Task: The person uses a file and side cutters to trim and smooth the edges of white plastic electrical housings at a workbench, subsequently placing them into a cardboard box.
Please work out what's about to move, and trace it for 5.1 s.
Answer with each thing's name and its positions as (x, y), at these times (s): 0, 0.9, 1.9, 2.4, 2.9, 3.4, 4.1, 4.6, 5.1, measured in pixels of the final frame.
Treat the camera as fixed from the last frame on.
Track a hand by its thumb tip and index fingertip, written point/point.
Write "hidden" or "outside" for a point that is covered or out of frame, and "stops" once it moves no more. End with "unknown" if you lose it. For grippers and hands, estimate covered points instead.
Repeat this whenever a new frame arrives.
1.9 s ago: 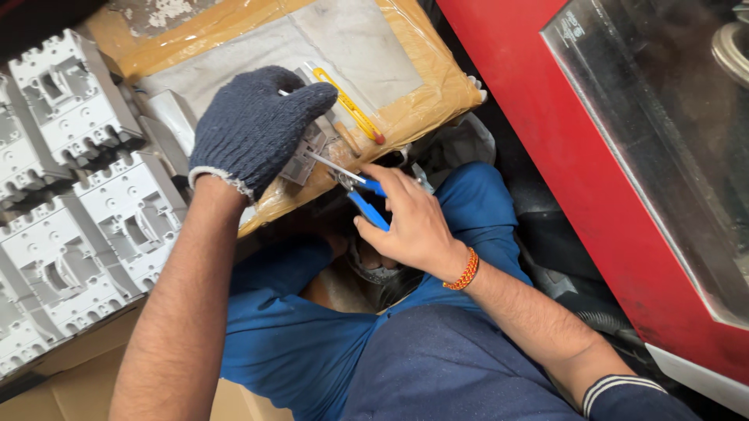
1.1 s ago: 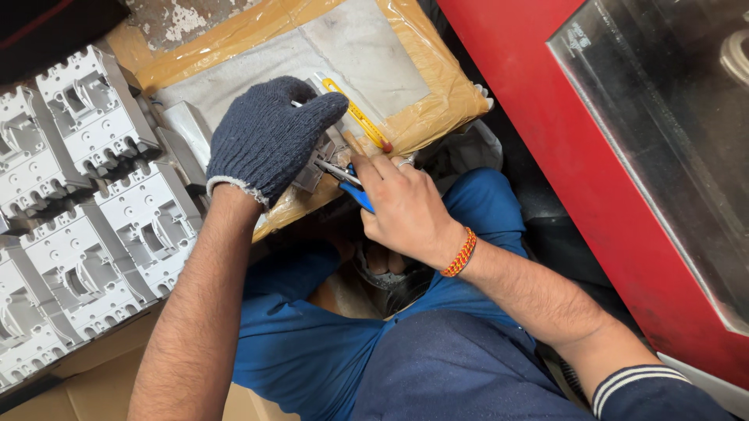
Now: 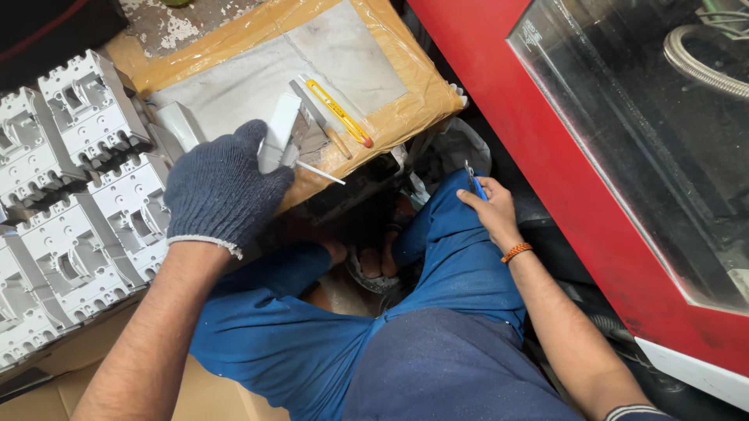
white plastic housing: (279, 138) (288, 165) (285, 157) (289, 158) (284, 159) (281, 194) (342, 271) (339, 265) (327, 260)
blue-handled side cutters: (475, 182) (413, 206) (338, 199) (335, 200) (451, 187) (445, 184) (349, 86) (367, 78) (367, 78)
flat metal file with wooden handle: (320, 119) (320, 119) (320, 119) (320, 119) (320, 119) (320, 119) (320, 119) (289, 104) (389, 181)
left hand: (293, 163)/(261, 138) (302, 133)/(278, 131) (309, 119)/(285, 118) (308, 116)/(285, 118) (307, 109)/(271, 108) (309, 196)/(271, 166) (326, 261)/(323, 246) (337, 256)/(325, 243) (323, 255)/(314, 233)
right hand: (460, 191)/(466, 181) (396, 227)/(407, 192) (321, 208)/(315, 156) (327, 209)/(317, 169) (440, 168)/(438, 160) (436, 184)/(445, 167) (324, 96)/(324, 78) (315, 124)/(323, 124) (396, 178)/(390, 180)

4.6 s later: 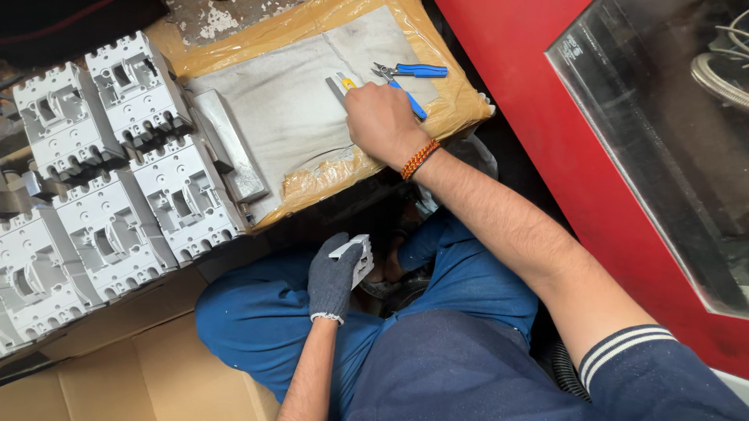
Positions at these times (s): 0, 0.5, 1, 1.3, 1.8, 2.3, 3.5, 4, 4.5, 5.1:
white plastic housing: (357, 258) (357, 248) (343, 102) (343, 139) (336, 131) (331, 125) (357, 143) (349, 131) (343, 157) (335, 112)
flat metal file with wooden handle: (337, 94) (423, 180) (376, 235) (373, 197) (345, 162) (339, 159) (412, 226) (408, 233) (380, 205) (343, 167)
left hand: (357, 249)/(344, 236) (355, 243)/(345, 222) (376, 111)/(345, 105) (371, 103)/(341, 115) (370, 99)/(342, 110) (358, 88)/(342, 105) (367, 156)/(336, 115) (351, 144)/(338, 78) (372, 130)/(350, 134) (354, 140)/(355, 140)
right hand: (358, 116)/(364, 118) (431, 178)/(424, 179) (384, 240)/(393, 261) (382, 206)/(396, 224) (355, 170)/(367, 186) (348, 164)/(365, 183) (420, 235)/(431, 255) (416, 241)/(427, 258) (391, 218)/(404, 234) (350, 170)/(357, 187)

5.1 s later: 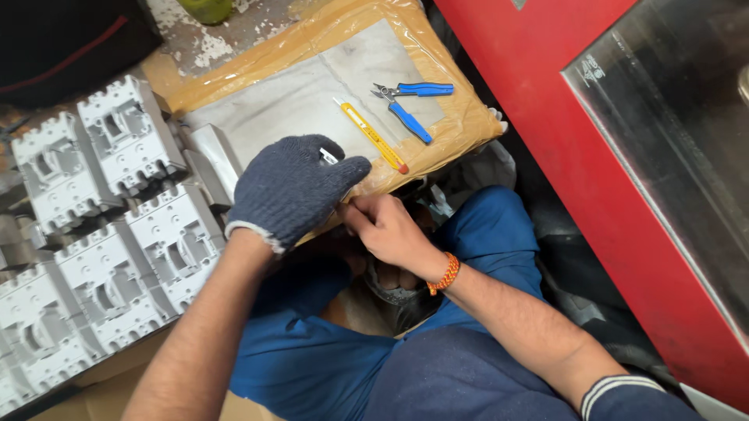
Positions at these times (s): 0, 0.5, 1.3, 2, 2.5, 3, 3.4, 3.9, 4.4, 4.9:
white plastic housing: (329, 159) (332, 162) (332, 198) (385, 337) (388, 339) (364, 310) (384, 322) (312, 312) stops
flat metal file with wooden handle: (342, 208) (344, 215) (390, 254) (379, 175) (344, 161) stops
yellow utility knife: (373, 137) (373, 137) (373, 137) (373, 137) (352, 120) (429, 256) (432, 258) (394, 289) (391, 292) (386, 293)
left hand: (351, 188)/(352, 184) (358, 190)/(361, 177) (365, 170)/(343, 178) (353, 320)/(361, 294) (357, 331)/(363, 304) (326, 311)/(339, 285) (383, 338)/(370, 290) (314, 335)/(314, 283) (299, 328)/(321, 283) (301, 333)/(316, 283)
right hand: (348, 212)/(357, 226) (349, 218)/(364, 238) (400, 267)/(417, 285) (392, 200)/(399, 200) (363, 135)/(370, 135) (414, 273)/(412, 270) (409, 282)/(410, 283) (393, 301)/(377, 286) (378, 301)/(378, 292) (378, 302)/(378, 295)

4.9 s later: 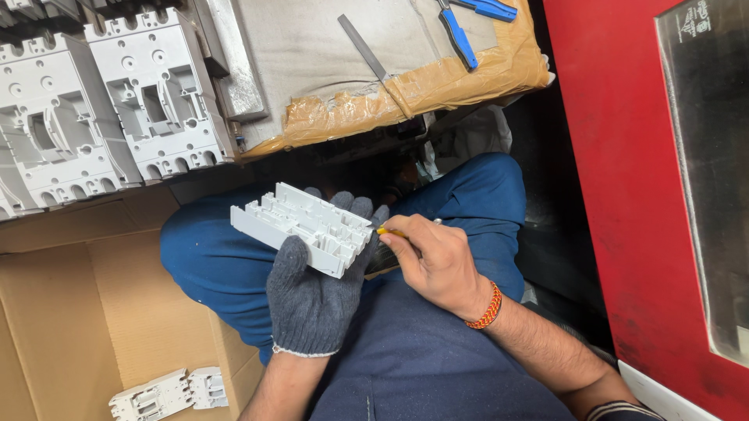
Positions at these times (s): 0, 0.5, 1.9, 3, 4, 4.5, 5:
white plastic housing: (304, 228) (301, 229) (302, 224) (314, 221) (321, 220) (316, 215) (313, 217)
yellow utility knife: (389, 232) (394, 237) (402, 260) (398, 268) (401, 273) (400, 269) (411, 278)
left hand: (292, 245)/(315, 198) (293, 250)/(310, 197) (297, 247)/(317, 192) (310, 238)/(332, 192) (320, 237)/(336, 189) (327, 231)/(330, 191) (326, 231)/(336, 195)
right hand: (383, 237)/(385, 228) (387, 240)/(387, 231) (379, 243)/(377, 247) (373, 269)/(367, 264) (374, 275)/(367, 272) (377, 284)/(377, 263) (389, 275)/(391, 271)

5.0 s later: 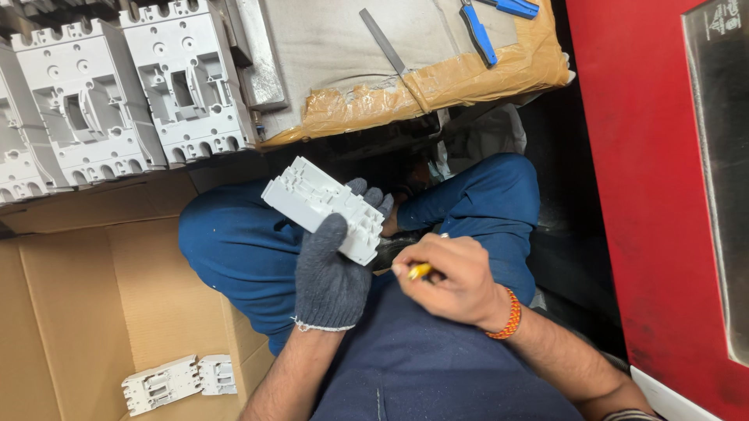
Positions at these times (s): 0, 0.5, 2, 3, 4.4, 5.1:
white plastic housing: (324, 208) (371, 263) (404, 291) (357, 283) (355, 295) (316, 237)
yellow utility knife: (419, 271) (446, 205) (442, 227) (407, 259) (375, 282) (407, 277)
left hand: (337, 221)/(347, 187) (359, 258)/(388, 226) (404, 296)/(422, 266) (328, 246)/(376, 235) (369, 278)/(376, 263) (295, 244)/(301, 199)
right hand: (398, 267)/(400, 262) (446, 209)/(435, 197) (452, 238)/(441, 220) (415, 265)/(399, 248) (389, 286)/(369, 277) (401, 286)/(390, 267)

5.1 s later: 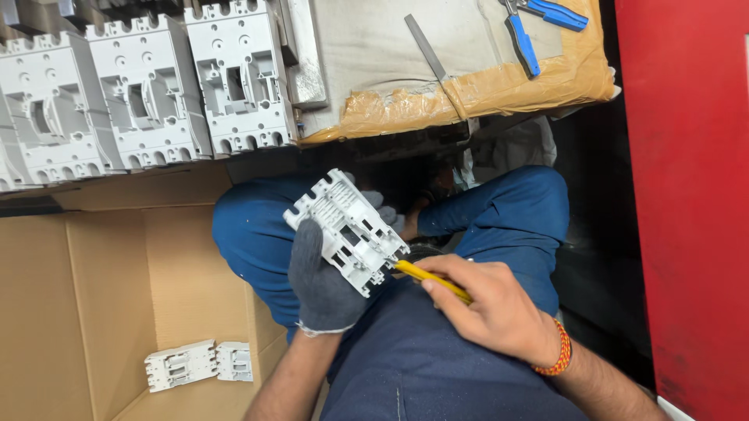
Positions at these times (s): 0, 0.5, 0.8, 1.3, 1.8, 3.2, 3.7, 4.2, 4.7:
white plastic housing: (348, 232) (345, 267) (346, 270) (348, 264) (353, 238) (451, 244) (38, 28) outside outside
yellow utility knife: (431, 280) (383, 269) (381, 274) (387, 269) (457, 169) (478, 61) stops
left hand: (329, 237)/(335, 194) (340, 250)/(367, 224) (341, 251)/(367, 227) (339, 249)/(366, 225) (308, 225)/(323, 194) (456, 269)/(440, 206) (71, 26)/outside outside outside
right hand: (428, 286)/(418, 267) (399, 286)/(401, 271) (401, 288)/(401, 276) (405, 284)/(407, 271) (468, 190)/(473, 160) (449, 212)/(423, 217) (493, 165)/(498, 160) (489, 157)/(495, 159) (489, 156)/(495, 159)

